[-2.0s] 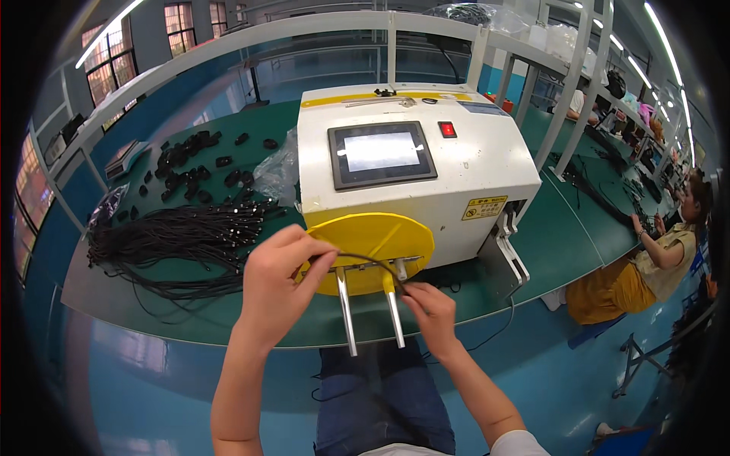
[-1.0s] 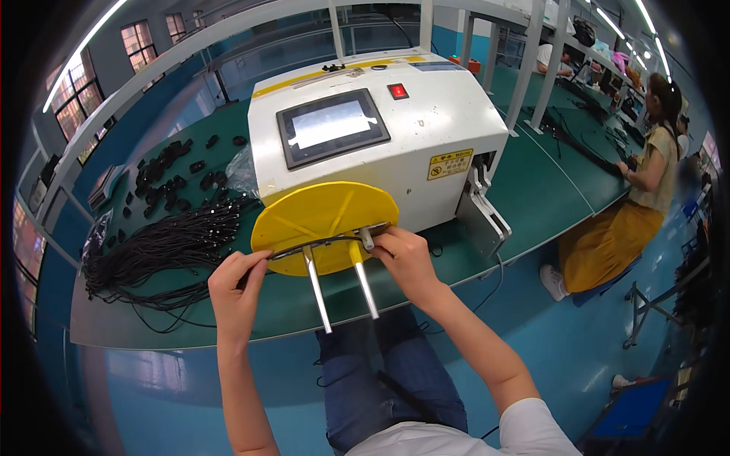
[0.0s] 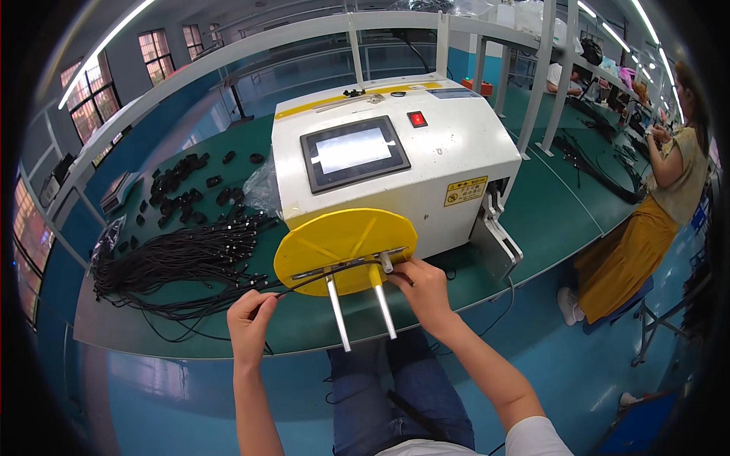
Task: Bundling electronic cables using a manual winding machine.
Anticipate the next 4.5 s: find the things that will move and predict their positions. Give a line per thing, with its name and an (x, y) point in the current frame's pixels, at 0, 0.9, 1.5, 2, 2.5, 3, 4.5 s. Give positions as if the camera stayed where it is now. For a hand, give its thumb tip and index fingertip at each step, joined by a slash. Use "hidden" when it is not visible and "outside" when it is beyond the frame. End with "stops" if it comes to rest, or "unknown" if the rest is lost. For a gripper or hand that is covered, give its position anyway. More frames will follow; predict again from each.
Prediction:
black cable: (303, 283) (300, 302) (285, 308) (284, 310) (283, 313) (311, 310) (361, 315)
left hand: (275, 300)/(278, 298) (275, 317)/(281, 319) (262, 324)/(268, 329) (261, 324)/(268, 328) (262, 326)/(269, 330) (293, 323)/(296, 314) (338, 348)/(339, 337)
right hand: (392, 276)/(396, 269) (390, 275)/(394, 269) (393, 273)/(400, 269) (415, 272)/(417, 271) (416, 277)/(419, 277) (422, 283)/(424, 283) (395, 321)/(393, 314)

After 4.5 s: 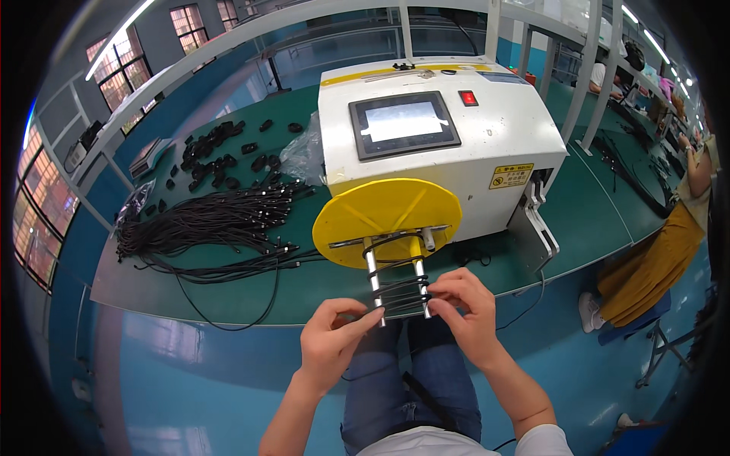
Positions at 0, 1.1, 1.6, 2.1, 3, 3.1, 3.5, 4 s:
black cable: (398, 291) (401, 286) (397, 285) (397, 285) (416, 283) stops
left hand: (370, 322)/(374, 310) (372, 324)/(368, 318) (373, 323)/(369, 319) (375, 329)/(372, 315) (389, 285)/(387, 240) (392, 284)/(392, 239) (393, 280)/(394, 236) (395, 288)/(398, 241)
right hand: (432, 300)/(430, 293) (430, 304)/(428, 293) (415, 308)/(408, 297) (420, 306)/(408, 294) (445, 264)/(438, 248) (441, 260)/(440, 242) (420, 256)/(420, 241) (411, 265)/(413, 256)

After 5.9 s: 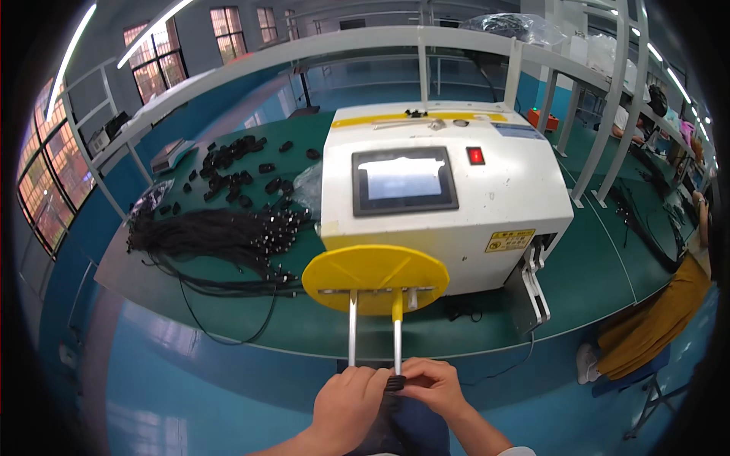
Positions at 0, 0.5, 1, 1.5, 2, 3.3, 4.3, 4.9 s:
black cable: (392, 383) (356, 395) (358, 392) (358, 380) (373, 385) (370, 394) (339, 392) (343, 387)
left hand: (377, 392)/(384, 370) (380, 414)/(385, 376) (375, 407)/(384, 395) (382, 382)/(367, 377) (374, 396)/(358, 355) (353, 394)/(367, 376) (321, 376)/(326, 360) (206, 380)/(210, 378)
right hand: (397, 386)/(395, 377) (369, 399)/(366, 393) (371, 392)/(366, 387) (370, 387)/(369, 371) (365, 395)/(368, 387) (376, 388)/(370, 374) (393, 390)/(379, 383) (538, 338)/(521, 344)

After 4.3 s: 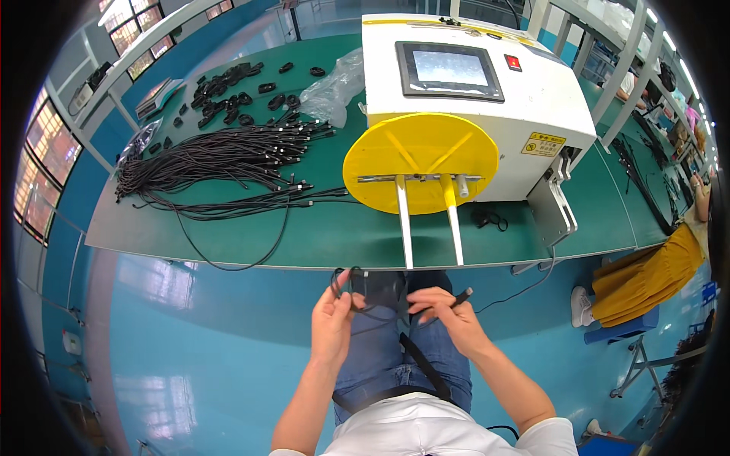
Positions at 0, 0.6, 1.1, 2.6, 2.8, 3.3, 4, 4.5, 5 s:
black cable: (371, 310) (370, 306) (368, 346) (355, 181) (358, 176) (356, 184) (349, 199) (317, 221) (315, 224)
left hand: (347, 294)/(350, 275) (209, 324)/(213, 322) (342, 319)/(360, 297) (334, 185)/(330, 187) (332, 178)/(330, 178) (331, 191)/(328, 194) (332, 205)/(333, 207) (301, 232)/(307, 236) (300, 231)/(307, 234)
right hand: (432, 302)/(416, 296) (566, 251)/(552, 254) (425, 307)/(403, 322) (449, 203)/(456, 202) (453, 193)/(458, 195) (452, 193)/(460, 197) (455, 194)/(462, 198) (457, 200)/(465, 199) (467, 207)/(470, 202)

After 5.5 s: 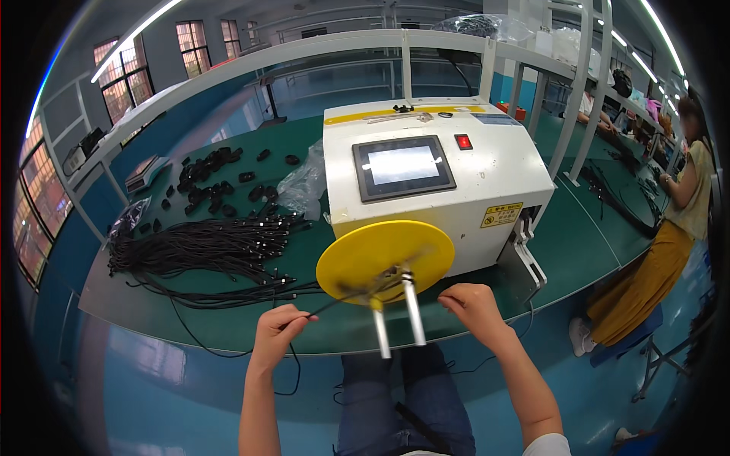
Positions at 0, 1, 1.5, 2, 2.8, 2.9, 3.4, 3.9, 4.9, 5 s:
black cable: (325, 308) (390, 302) (387, 311) (393, 309) (396, 297) (396, 297) (392, 301) stops
left hand: (305, 322)/(312, 321) (354, 328)/(357, 320) (360, 340)/(359, 337) (360, 359)/(365, 351) (400, 347)/(399, 341) (391, 345)/(389, 339) (346, 312)/(357, 327) (366, 344)/(377, 337) (366, 352)/(368, 341) (364, 345)/(369, 339)
right hand: (441, 300)/(443, 298) (416, 359)/(408, 323) (437, 333)/(417, 319) (420, 343)/(418, 344) (448, 317)/(440, 306) (447, 310)/(437, 303) (442, 390)/(435, 396) (508, 278)/(493, 281) (365, 380)/(359, 373) (396, 367)/(393, 359)

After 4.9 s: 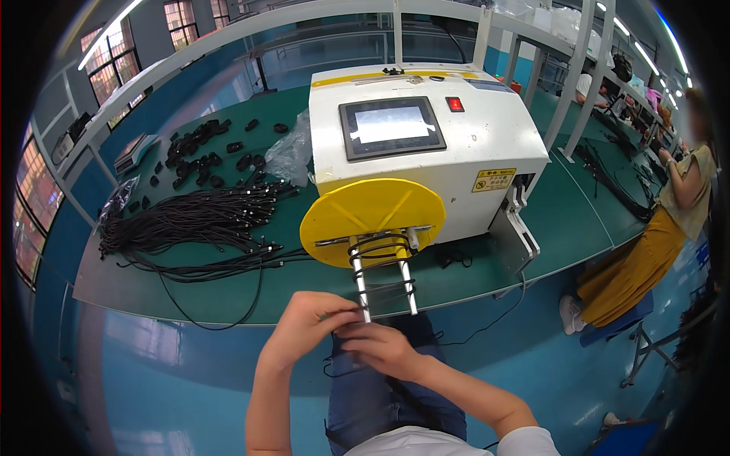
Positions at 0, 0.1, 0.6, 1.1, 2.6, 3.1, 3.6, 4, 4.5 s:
left hand: (353, 320)/(355, 309) (351, 313)/(356, 307) (348, 314)/(349, 301) (363, 300)/(364, 287) (349, 305)/(345, 309) (341, 300)/(340, 302) (428, 402)/(419, 399) (314, 318)/(319, 306) (334, 288)/(336, 282)
right hand: (353, 350)/(346, 343) (384, 337)/(381, 328) (419, 301)/(420, 287) (427, 297)/(424, 290) (326, 342)/(317, 334) (354, 325)/(343, 304) (404, 331)/(383, 320) (329, 308)/(319, 311) (327, 307)/(326, 315)

